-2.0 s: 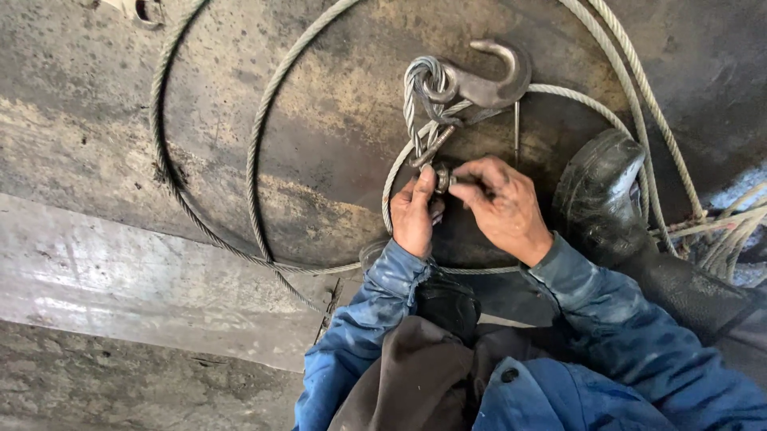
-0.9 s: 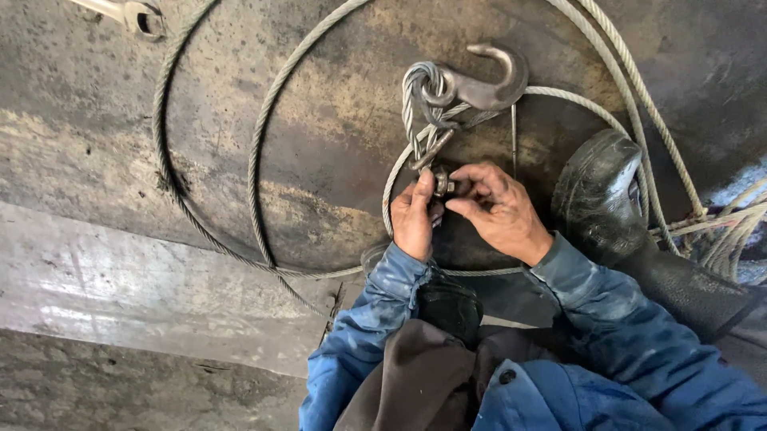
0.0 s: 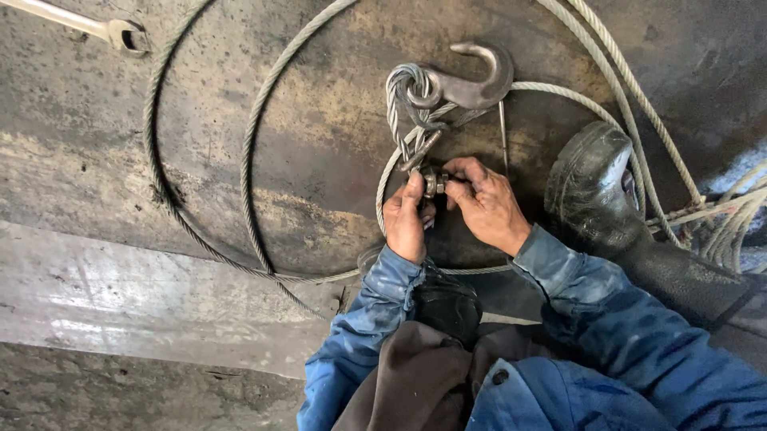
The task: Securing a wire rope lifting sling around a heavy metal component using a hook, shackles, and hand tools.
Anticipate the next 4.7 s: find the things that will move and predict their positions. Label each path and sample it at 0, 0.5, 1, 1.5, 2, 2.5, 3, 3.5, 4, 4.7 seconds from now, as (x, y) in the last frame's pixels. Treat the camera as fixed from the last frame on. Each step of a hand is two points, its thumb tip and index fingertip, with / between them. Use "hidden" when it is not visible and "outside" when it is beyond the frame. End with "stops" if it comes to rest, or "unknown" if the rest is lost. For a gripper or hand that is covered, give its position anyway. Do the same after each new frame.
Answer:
left hand: (412, 177)/(431, 189) (416, 178)/(430, 183) (399, 177)/(423, 181) stops

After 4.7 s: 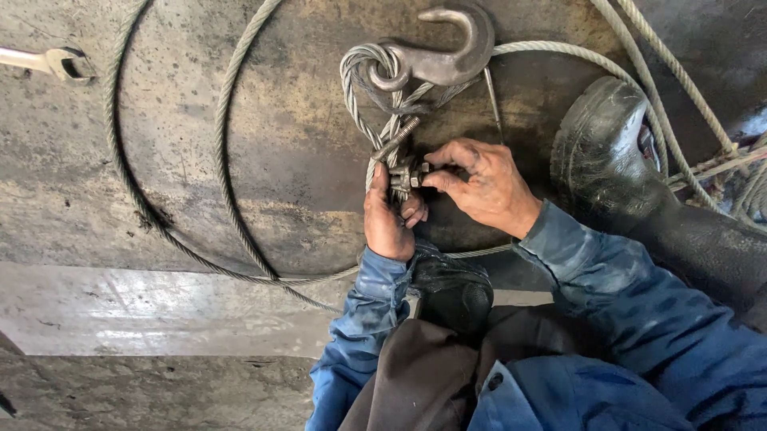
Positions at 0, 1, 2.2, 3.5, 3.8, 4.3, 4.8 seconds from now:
wire rope sling with hook: (379, 101) (382, 95) (388, 87) (398, 97) (411, 87) (417, 90) (419, 93)
U-bolt rope clamp with nuts: (404, 176) (407, 173) (411, 167) (422, 173) (430, 167) (434, 166) (439, 169)
left hand: (375, 169)/(406, 174) (379, 168)/(408, 173) (383, 167)/(409, 165) (395, 164)/(415, 172) (404, 162)/(419, 169) (408, 164)/(426, 168) (408, 165)/(425, 167)
right hand: (429, 182)/(435, 162) (431, 170)/(434, 165) (432, 156)/(441, 166) (438, 158)/(439, 166) (444, 147)/(456, 175) (448, 149)/(443, 166) (452, 151)/(441, 162)

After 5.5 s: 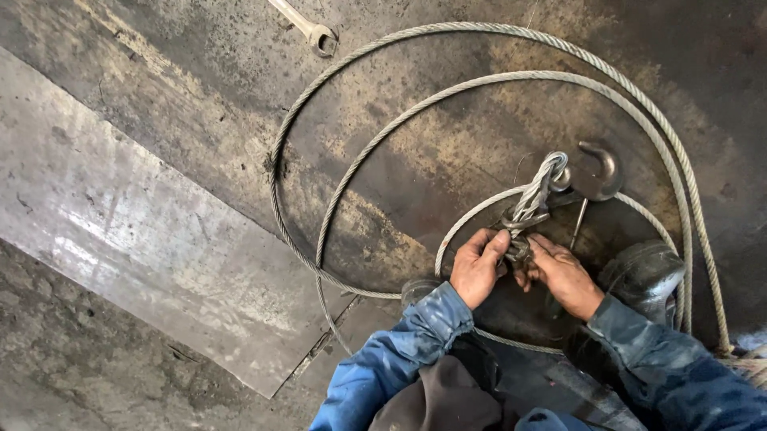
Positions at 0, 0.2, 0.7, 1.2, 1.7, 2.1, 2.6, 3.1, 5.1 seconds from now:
combination wrench: (283, 6) (283, 6) hidden hidden hidden hidden hidden hidden (285, 26)
left hand: (502, 236)/(508, 247) (502, 236)/(513, 242) (499, 232)/(515, 240) (493, 232)/(511, 249) (488, 234)/(510, 249) (478, 232)/(502, 242) (478, 231)/(499, 241) (482, 236)/(497, 235) (503, 250)/(504, 253)
right hand: (528, 241)/(510, 243) (530, 238)/(516, 252) (532, 237)/(515, 243) (534, 240)/(515, 244) (532, 239)/(509, 244) (526, 238)/(507, 246) (523, 233)/(504, 237) (523, 233)/(501, 235) (270, 35)/(272, 24)

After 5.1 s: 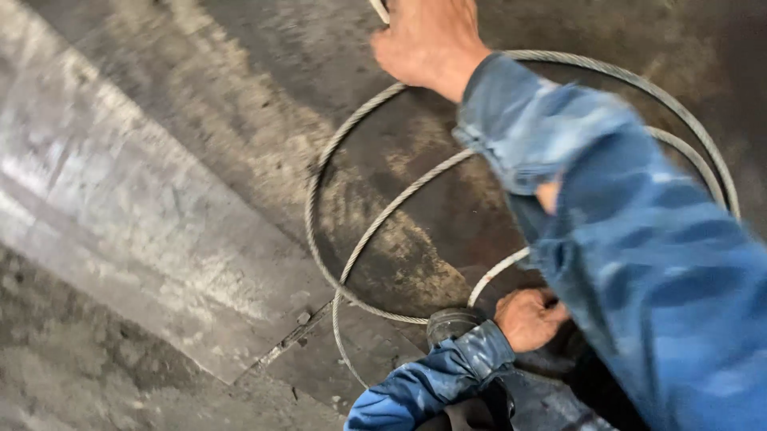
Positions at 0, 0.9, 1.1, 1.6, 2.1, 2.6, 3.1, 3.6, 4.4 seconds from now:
wire rope sling with hook: hidden (600, 281) (592, 278) (588, 281) (595, 286) (633, 282) (702, 279) (681, 256) (676, 253)
U-bolt rope clamp with nuts: hidden (551, 321) (544, 318) (546, 322) (550, 324) (577, 325) (631, 329) (620, 309) (627, 313)
combination wrench: (382, 14) (685, 429) (633, 414) (653, 393) outside outside outside (655, 321) (663, 326)
left hand: (571, 310)/(560, 308) (559, 306)/(548, 308) (550, 301)/(540, 314) (550, 308)/(536, 311) (558, 314)/(539, 316) (586, 315)/(564, 320) (639, 312)/(617, 329) (621, 291)/(606, 313) (619, 290)/(611, 304)
right hand: (389, 34)/(395, 21) (636, 395)/(645, 390) (601, 382)/(617, 392) (612, 369)/(631, 374) (575, 411)/(601, 408) (586, 421)/(594, 425) (700, 419)/(709, 430) (629, 329)/(625, 312) (641, 341)/(652, 320)

